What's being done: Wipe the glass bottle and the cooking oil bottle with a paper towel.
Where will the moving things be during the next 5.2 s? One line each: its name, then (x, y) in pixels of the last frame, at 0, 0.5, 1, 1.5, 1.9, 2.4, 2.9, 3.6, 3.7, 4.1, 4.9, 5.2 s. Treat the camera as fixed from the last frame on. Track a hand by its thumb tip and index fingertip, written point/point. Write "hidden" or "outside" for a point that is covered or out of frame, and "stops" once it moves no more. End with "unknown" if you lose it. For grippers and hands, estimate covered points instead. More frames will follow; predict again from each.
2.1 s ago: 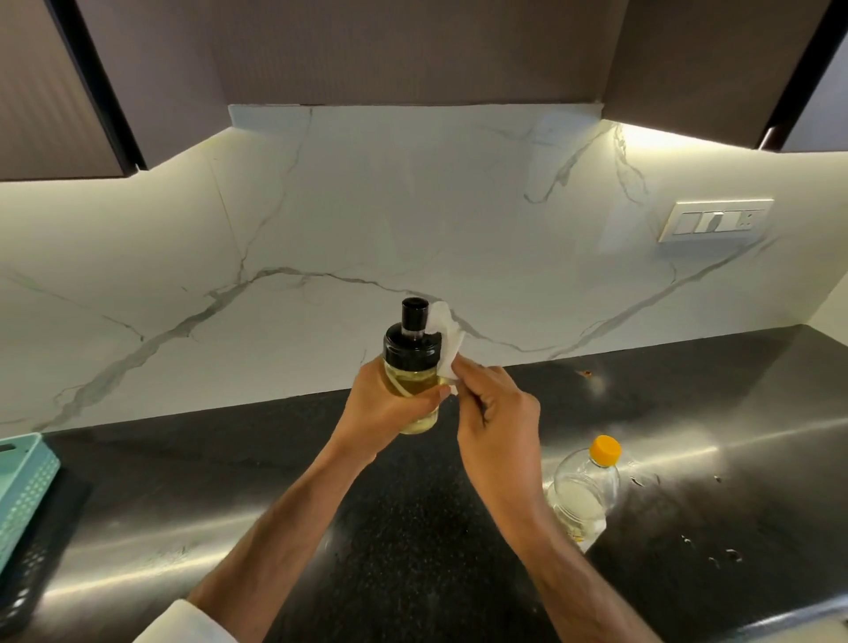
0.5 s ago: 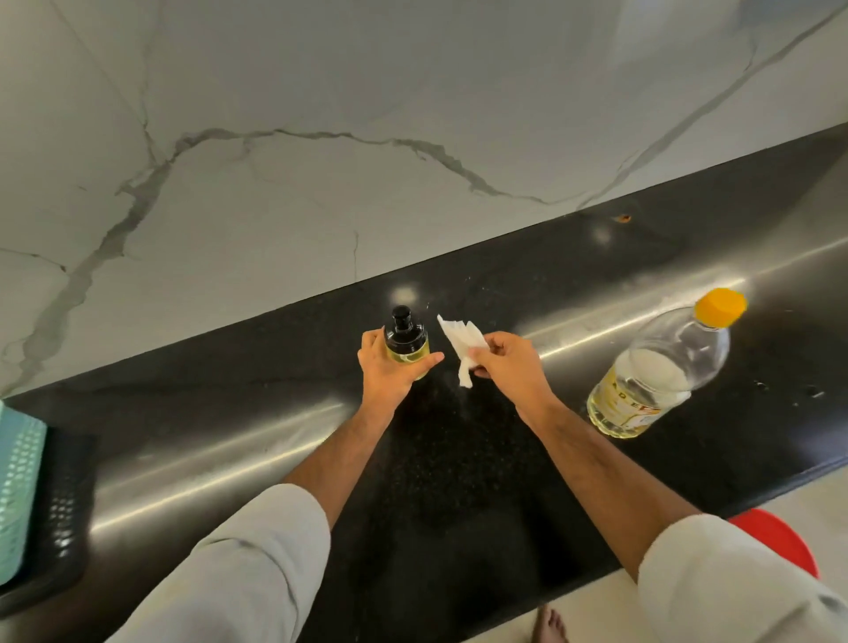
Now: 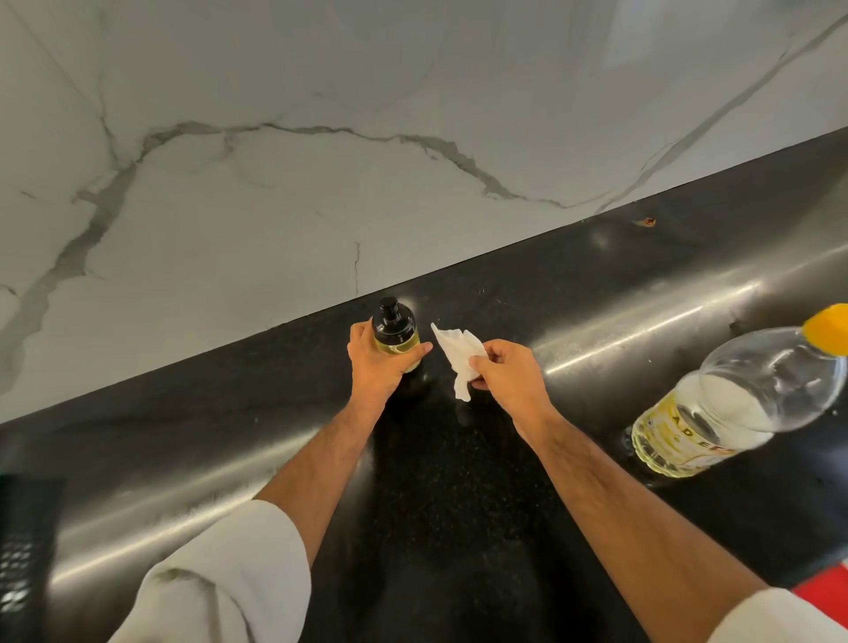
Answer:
plastic cooking oil bottle with yellow cap: (729, 402) (729, 402) (729, 402) (729, 402) (733, 385) (803, 413) outside (843, 282) (836, 291) outside outside outside
white paper towel: (458, 355) (453, 353) (482, 382) (652, 484) outside outside outside outside outside outside outside outside
left hand: (436, 344)/(394, 318) (427, 339)/(385, 317) (406, 371)/(379, 365) (638, 460)/(620, 389) (792, 442)/(707, 385) outside/(798, 368) outside outside outside/(847, 229) outside outside outside
right hand: (475, 359)/(472, 352) (467, 359)/(464, 350) (498, 383)/(502, 370) (661, 476)/(670, 457) outside outside outside outside outside outside outside outside

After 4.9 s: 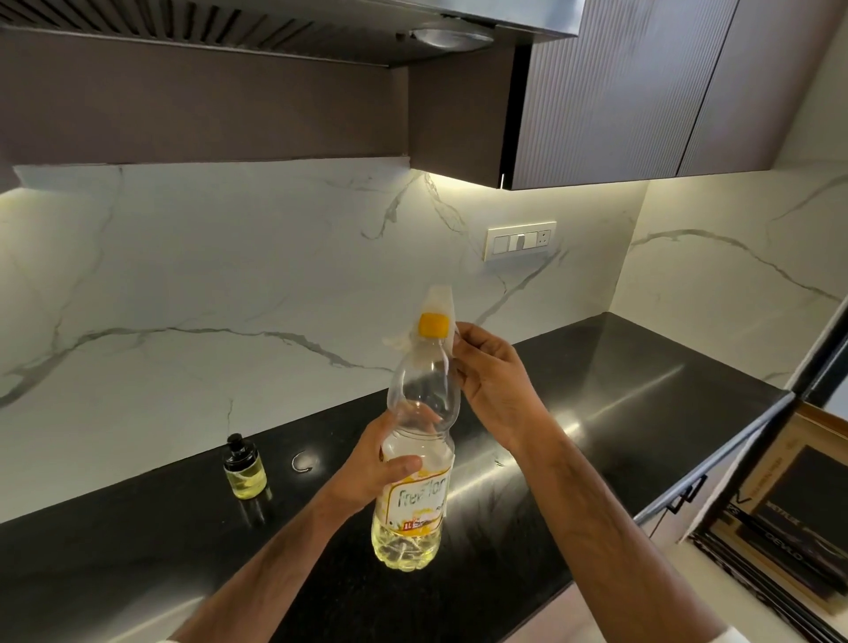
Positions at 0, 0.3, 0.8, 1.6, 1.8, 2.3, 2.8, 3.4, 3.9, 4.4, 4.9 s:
plastic cooking oil bottle with yellow cap: (419, 444) (412, 435) (422, 427) (433, 448) (424, 445) (412, 390) (399, 467) (396, 384) (411, 383) (401, 396) (399, 411)
white paper towel: (441, 316) (450, 332) (454, 347) (449, 329) (418, 355) (438, 354) (423, 351) (408, 348) (441, 345) (422, 357) (416, 369)
left hand: (437, 449)/(438, 426) (432, 441)/(423, 413) (448, 451)/(425, 399) (444, 442)/(471, 425) (437, 439)/(460, 423) (433, 392)/(413, 361) (422, 393)/(409, 374) (407, 384)/(393, 369) (430, 412)/(406, 354) (406, 315)/(406, 315) (378, 316)/(390, 334)
right hand: (452, 339)/(437, 332) (450, 361)/(444, 338) (443, 340)/(436, 341) (472, 286)/(366, 326) (462, 310)/(380, 341) (413, 368)/(443, 318) (370, 345)/(415, 291) (368, 394)/(413, 327) (384, 370)/(410, 325) (357, 401)/(393, 327) (412, 362)/(379, 378)

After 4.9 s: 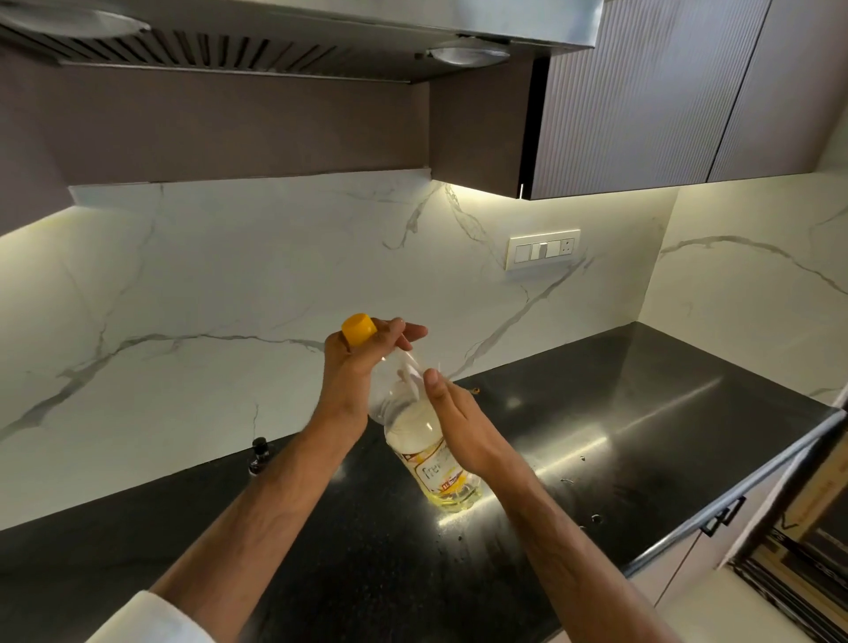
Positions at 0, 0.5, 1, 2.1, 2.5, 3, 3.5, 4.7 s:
plastic cooking oil bottle with yellow cap: (415, 419) (397, 404) (407, 387) (404, 417) (410, 395) (363, 370) (363, 378) (357, 408)
white paper towel: (432, 378) (417, 377) (432, 369) (408, 370) (379, 437) (397, 409) (426, 399) (425, 443)
left hand: (395, 325)/(407, 343) (399, 317)/(398, 340) (415, 315)/(411, 325) (403, 318)/(408, 318) (374, 286)/(380, 279) (344, 278)/(341, 278) (329, 280)/(329, 275) (336, 302)/(343, 296)
right hand: (427, 371)/(396, 386) (361, 428)/(386, 369) (371, 401)/(409, 367) (394, 383)/(379, 384) (423, 371)/(382, 408) (391, 434)/(402, 374) (444, 407)/(401, 414) (420, 414)/(380, 432)

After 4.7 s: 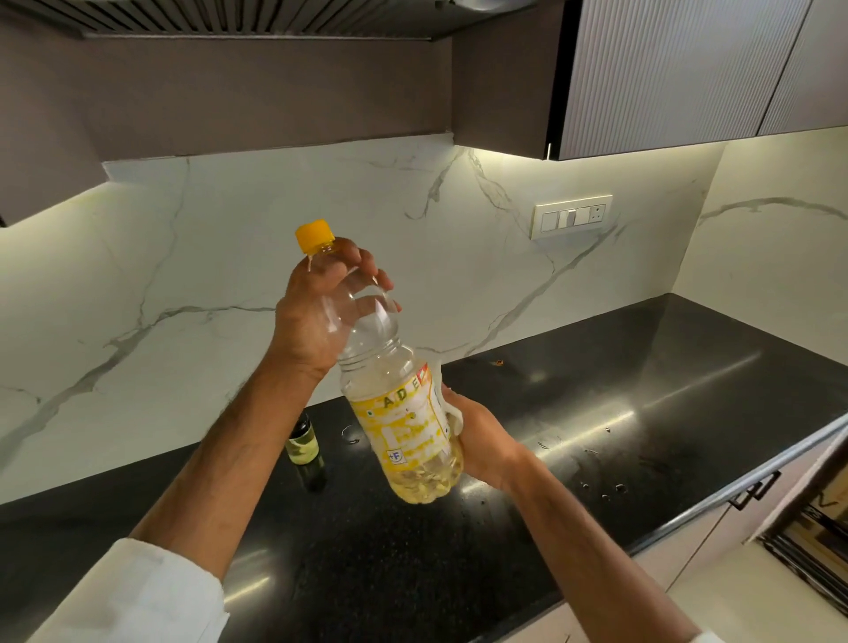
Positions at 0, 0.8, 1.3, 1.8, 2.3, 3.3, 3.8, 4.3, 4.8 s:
plastic cooking oil bottle with yellow cap: (380, 371) (380, 376) (371, 359) (370, 373) (366, 376) (367, 373) (368, 380) stops
white paper towel: (448, 408) (449, 407) (449, 406) (449, 425) (437, 448) (433, 440) (460, 418) (446, 411) (448, 425)
left hand: (358, 266)/(365, 261) (334, 270)/(345, 263) (337, 268)/(336, 261) (332, 303)/(326, 299) (314, 301)/(312, 299) (328, 304)/(323, 298) (314, 311)/(314, 308) (309, 312)/(309, 310) (334, 319)/(327, 316)
right hand: (442, 380)/(404, 397) (422, 422)/(385, 433) (461, 428)/(445, 405) (450, 440)/(445, 413) (446, 433)/(423, 415) (436, 450)/(428, 434) (445, 435)/(443, 425) (442, 433)/(438, 420) (451, 439)/(454, 427)

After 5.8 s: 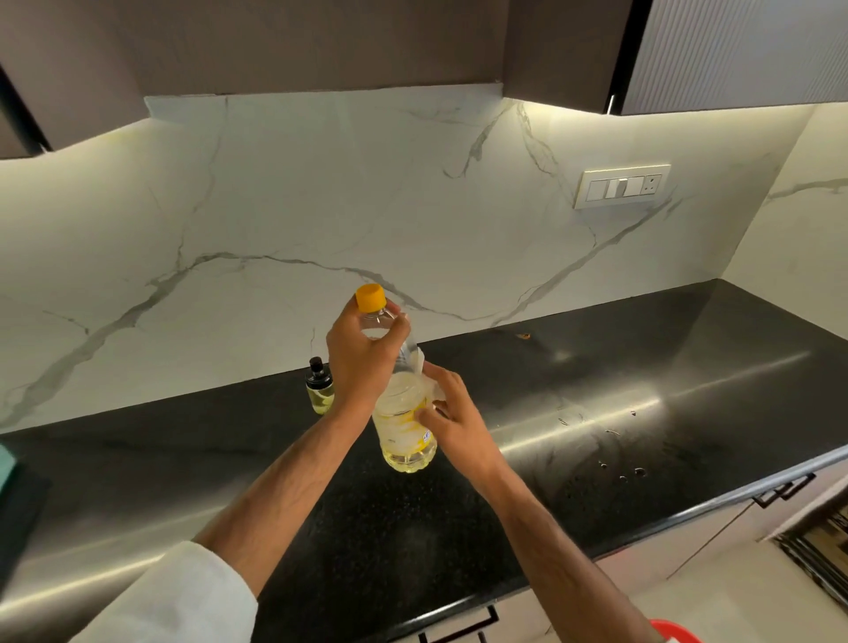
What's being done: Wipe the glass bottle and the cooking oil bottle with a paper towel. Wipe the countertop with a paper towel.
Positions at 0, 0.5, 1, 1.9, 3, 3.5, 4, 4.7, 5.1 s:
plastic cooking oil bottle with yellow cap: (396, 388) (410, 365) (375, 336) (364, 341) stops
white paper towel: (424, 375) hidden hidden (386, 340) (356, 476) (346, 466) (349, 481) (361, 486) (356, 507)
left hand: (404, 314)/(397, 312) (403, 343)/(374, 323) (366, 347)/(358, 327) (365, 364)/(349, 342) (341, 466)/(347, 463) (331, 470)/(334, 463) (326, 469)/(327, 455) (338, 473)/(333, 452) (326, 474)/(327, 478)
right hand: (412, 417)/(411, 371) (393, 395)/(413, 351) (360, 363)/(384, 328) (370, 363)/(389, 337) (362, 472)/(356, 465) (340, 473)/(345, 460) (349, 456)/(352, 461) (353, 460)/(345, 453) (346, 486)/(350, 478)

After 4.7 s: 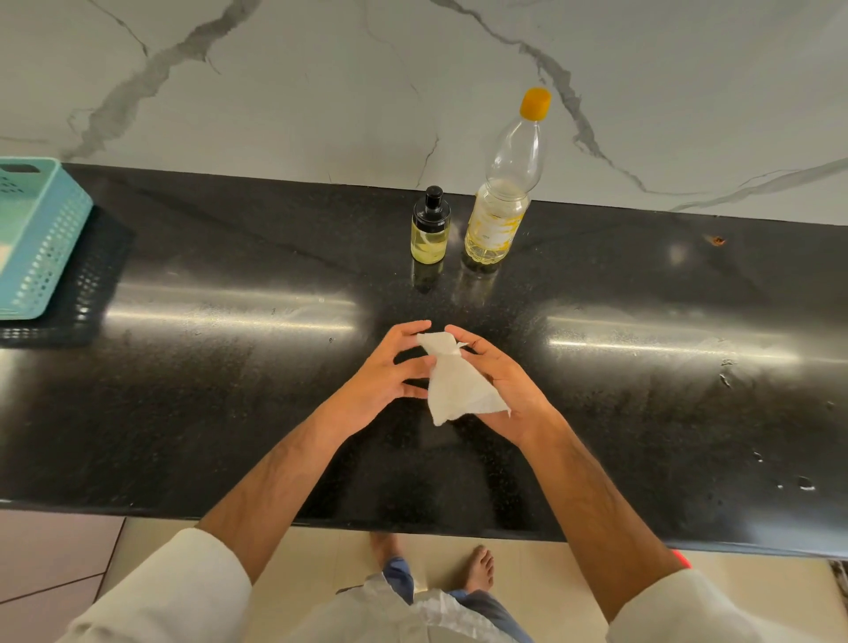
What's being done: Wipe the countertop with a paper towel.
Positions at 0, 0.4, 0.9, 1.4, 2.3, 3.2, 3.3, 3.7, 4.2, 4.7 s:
white paper towel: (458, 382) (444, 399) (427, 385) (395, 325) (378, 360) (455, 450) (507, 452) (529, 352) (615, 379) (640, 500)
left hand: (436, 359)/(433, 327) (418, 348)/(417, 351) (393, 352)/(377, 345) (299, 368)/(302, 359) (334, 381)/(333, 349) (397, 404)/(396, 361) (398, 404)/(396, 361) (399, 404)/(398, 361) (398, 403)/(398, 360) (507, 455)/(497, 405)
right hand: (458, 350)/(448, 333) (441, 376)/(444, 362) (449, 376)/(440, 354) (350, 366)/(370, 317) (359, 416)/(365, 357) (442, 513)/(449, 443) (492, 514)/(500, 447) (487, 384)/(526, 342) (567, 396)/(604, 360) (616, 560)/(624, 484)

